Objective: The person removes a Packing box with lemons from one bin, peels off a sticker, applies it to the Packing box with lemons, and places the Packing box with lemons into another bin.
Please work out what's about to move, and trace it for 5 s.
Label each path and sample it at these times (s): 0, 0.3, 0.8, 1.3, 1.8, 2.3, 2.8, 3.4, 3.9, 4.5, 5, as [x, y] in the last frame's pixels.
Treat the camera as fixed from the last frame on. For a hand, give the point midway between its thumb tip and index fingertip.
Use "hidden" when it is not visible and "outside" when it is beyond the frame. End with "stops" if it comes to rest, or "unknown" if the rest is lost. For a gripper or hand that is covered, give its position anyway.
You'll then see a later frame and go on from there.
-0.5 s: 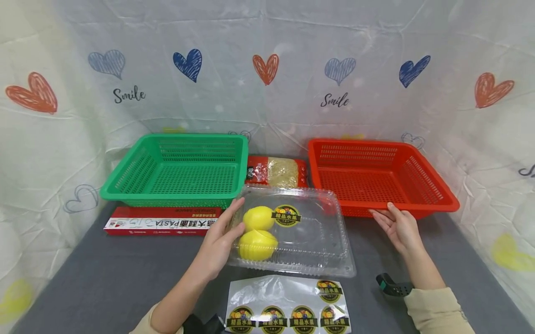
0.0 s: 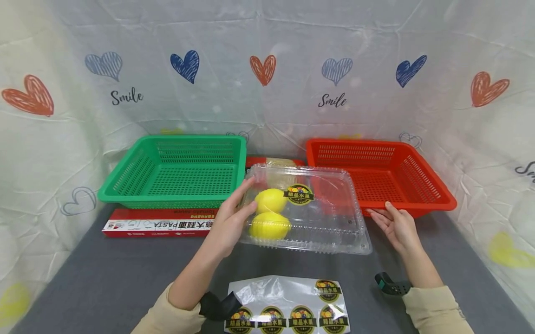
clear plastic box with lemons: [303, 209] [310, 197] [321, 184] [335, 171] [347, 166] [360, 166] [364, 169] [359, 175] stops
left hand: [254, 190] [265, 180] [278, 169] [293, 158] [305, 152] [319, 151] [329, 155] [333, 161] [338, 164] [342, 172] [340, 181]

